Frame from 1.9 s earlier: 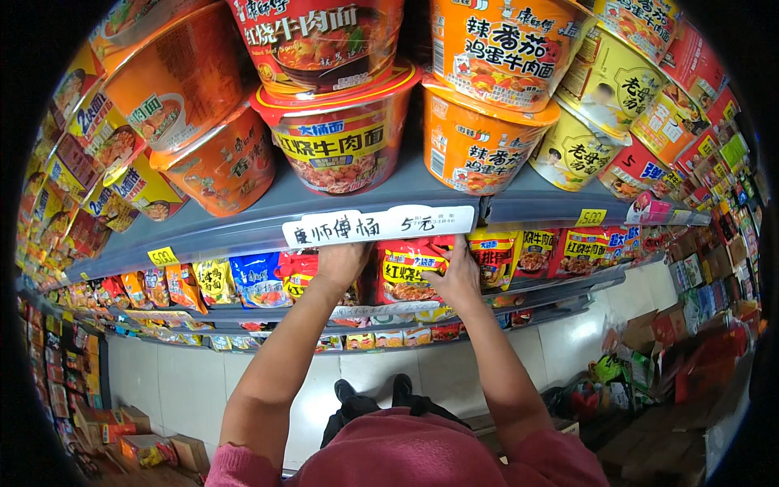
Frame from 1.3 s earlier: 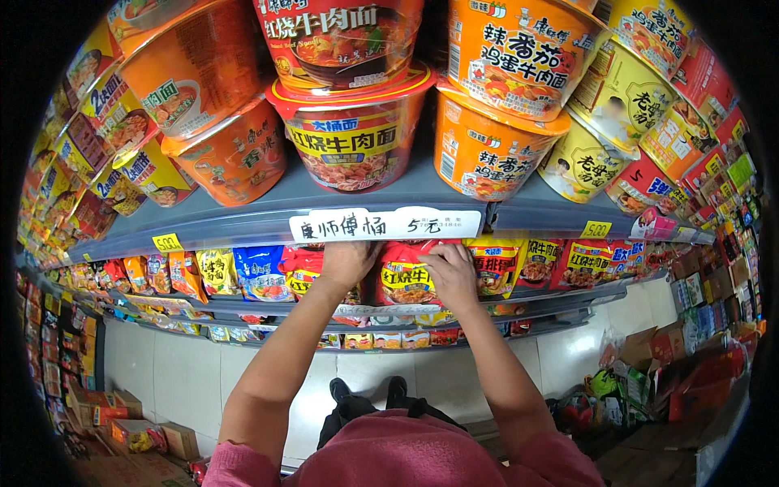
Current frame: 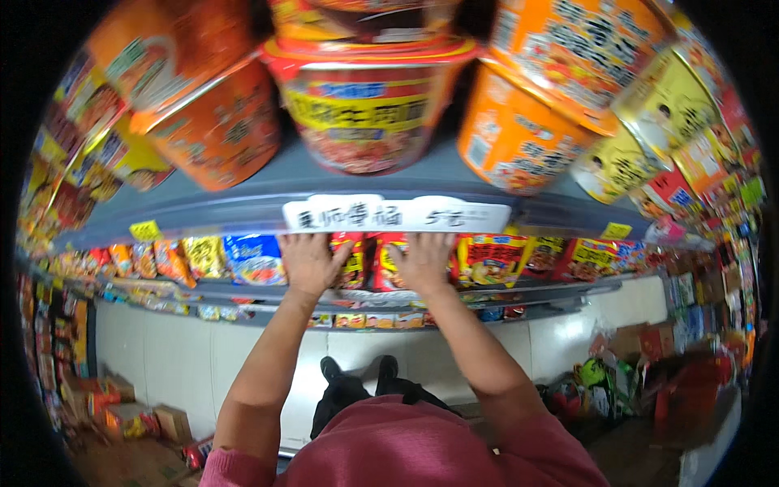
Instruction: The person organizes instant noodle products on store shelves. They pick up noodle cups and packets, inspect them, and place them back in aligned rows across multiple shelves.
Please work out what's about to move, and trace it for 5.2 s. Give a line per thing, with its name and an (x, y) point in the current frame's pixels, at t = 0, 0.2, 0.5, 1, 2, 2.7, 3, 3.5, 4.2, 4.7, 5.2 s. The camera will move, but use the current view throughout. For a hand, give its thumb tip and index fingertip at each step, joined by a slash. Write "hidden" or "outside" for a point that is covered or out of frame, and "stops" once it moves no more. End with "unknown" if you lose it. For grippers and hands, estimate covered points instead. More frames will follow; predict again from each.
red noodle packet with yellow label: (404, 263) (410, 262) (423, 258) stops
left hand: (350, 242)/(325, 211) (347, 242)/(322, 208) (329, 260)/(306, 219) (387, 294)/(390, 260) (532, 255)/(535, 223) (538, 252)/(537, 224) (541, 244)/(543, 227) (526, 236)/(528, 219) (533, 241)/(535, 222) (565, 235)/(560, 229) (550, 222)/(536, 210)
right hand: (388, 246)/(407, 215) (388, 248)/(406, 214) (486, 254)/(522, 243) (509, 268)/(535, 260) (571, 257)/(583, 252) (608, 227)/(611, 219) (614, 195)/(605, 187) (625, 195)/(608, 188) (618, 202)/(602, 197) (609, 222)/(601, 216) (578, 274)/(581, 253)

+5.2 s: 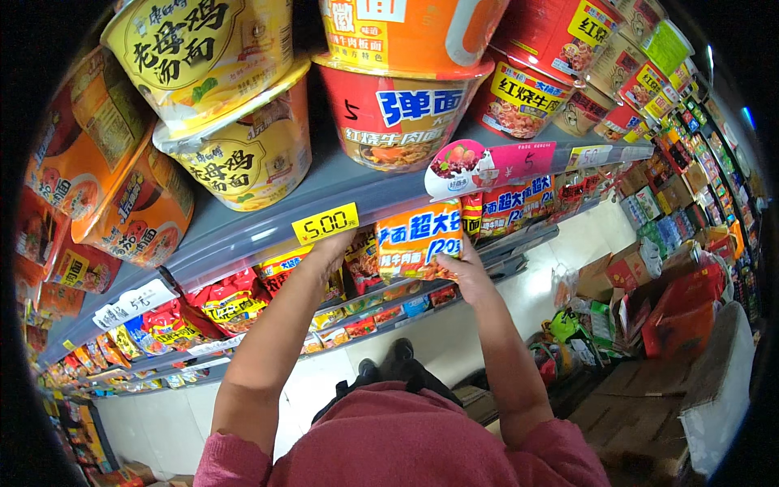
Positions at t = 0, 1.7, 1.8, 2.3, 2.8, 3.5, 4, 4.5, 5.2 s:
orange noodle packet with blue lettering: (420, 241) (462, 284) (464, 288) (479, 295) (504, 209) (512, 200) (517, 201) (526, 200) (529, 204)
left hand: (370, 213)/(361, 202) (433, 299)/(441, 296) (430, 303)/(442, 300) (445, 305)/(453, 301) (469, 273)/(460, 262) (501, 214)/(490, 185) (506, 203)/(489, 178) (499, 171)/(486, 152) (507, 206)/(500, 176)
right hand: (437, 255)/(441, 228) (492, 266)/(476, 273) (495, 267)/(479, 276) (503, 292)/(492, 288) (516, 215)/(510, 207) (489, 172)/(486, 155) (494, 161)/(497, 147) (484, 156)/(481, 143) (489, 160)/(486, 148)

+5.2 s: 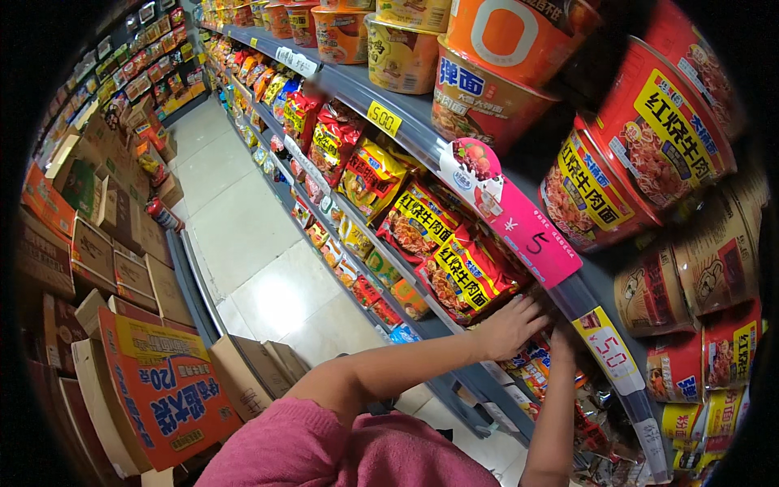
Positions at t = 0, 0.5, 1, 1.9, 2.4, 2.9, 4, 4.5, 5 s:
orange noodle packet with blue lettering: (540, 373) (569, 383) (555, 377) hidden hidden hidden hidden hidden hidden
left hand: (523, 342)/(548, 316) (377, 335)/(389, 309) (346, 278)/(349, 245) (308, 300)/(309, 297) (258, 335)/(259, 340) (237, 321)/(238, 319) (185, 280)/(187, 276) (187, 245)/(189, 242) (211, 143)/(213, 139)
right hand: (562, 308)/(572, 300) (556, 322)/(570, 316) (531, 329)/(551, 324) (396, 300)/(401, 300) (326, 212)/(327, 206) (327, 161)/(325, 155) (227, 145)/(228, 143) (260, 80)/(268, 71) (263, 88)/(276, 75)

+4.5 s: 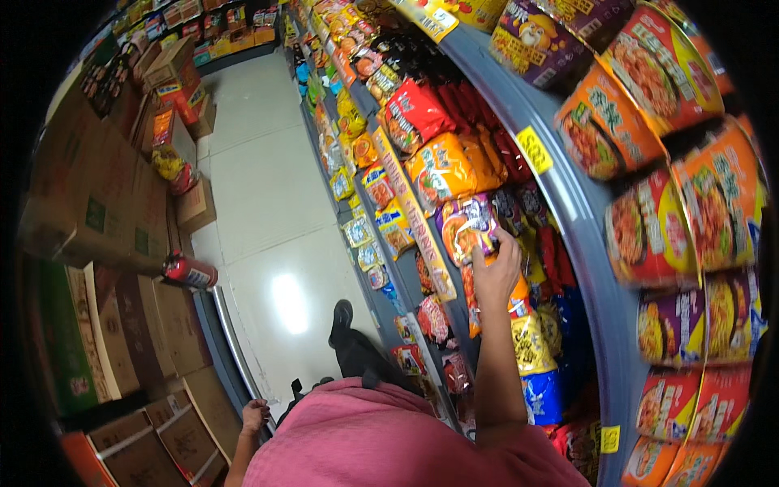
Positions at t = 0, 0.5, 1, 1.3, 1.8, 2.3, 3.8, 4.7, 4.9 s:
purple noodle packet: (469, 228) (464, 239) (473, 243) stops
left hand: (264, 407)/(264, 400) (318, 289)/(319, 274) (429, 275)/(454, 256) (429, 274)/(453, 258) (425, 274)/(451, 259) (423, 272)/(450, 259) (426, 273)/(449, 252) (353, 279)/(365, 260) (310, 290)/(314, 272)
right hand: (475, 251)/(496, 236) (456, 239)/(482, 210) (494, 217)/(511, 207) (524, 210)/(534, 204) (515, 205)/(525, 199) (518, 209)/(524, 203) (534, 228)/(548, 211) (508, 225)/(516, 210) (505, 234)/(517, 223)

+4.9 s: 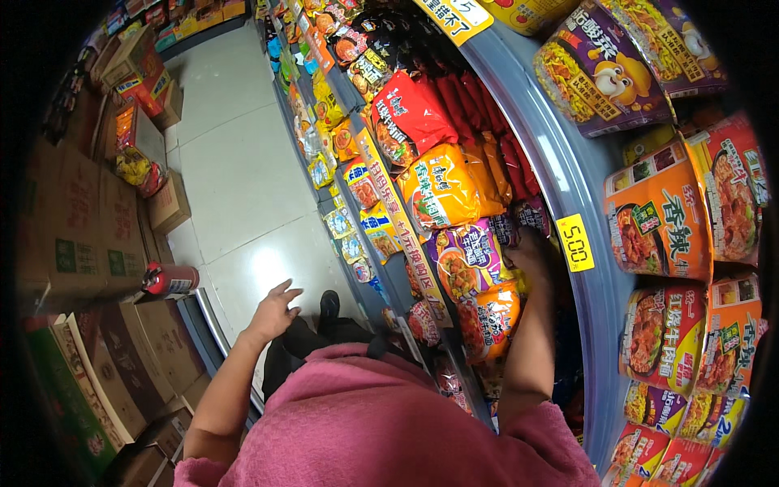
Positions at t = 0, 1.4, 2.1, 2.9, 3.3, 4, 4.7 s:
purple noodle packet: (466, 258) (467, 251) (475, 264) (464, 271) (449, 253) (455, 274) (497, 209)
left hand: (297, 312)/(298, 292) (270, 277)/(276, 259) (431, 207)/(459, 188) (473, 245)/(479, 240) (485, 262)/(490, 255) (487, 274)/(493, 268) (429, 49)/(450, 44)
right hand: (502, 248)/(515, 235) (446, 271)/(476, 253) (457, 215)/(478, 209) (424, 285)/(445, 280) (409, 282)/(433, 280) (405, 291)/(433, 287) (453, 220)/(461, 212)

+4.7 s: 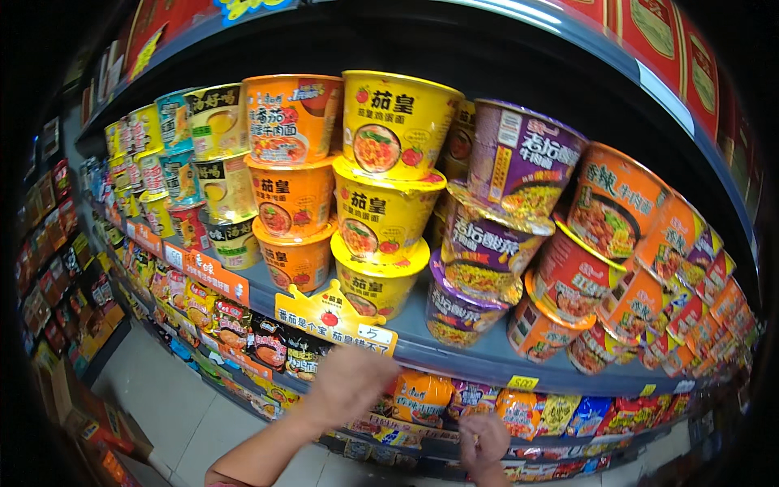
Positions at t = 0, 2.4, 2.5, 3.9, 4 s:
left hand: (384, 382)/(393, 373) (614, 424)/(617, 417) (618, 428)/(621, 422) (704, 383)/(710, 372) (704, 380)/(710, 368)
right hand: (460, 423)/(462, 420) (579, 475)/(582, 475) outside (713, 385)/(719, 380) (716, 379)/(723, 372)

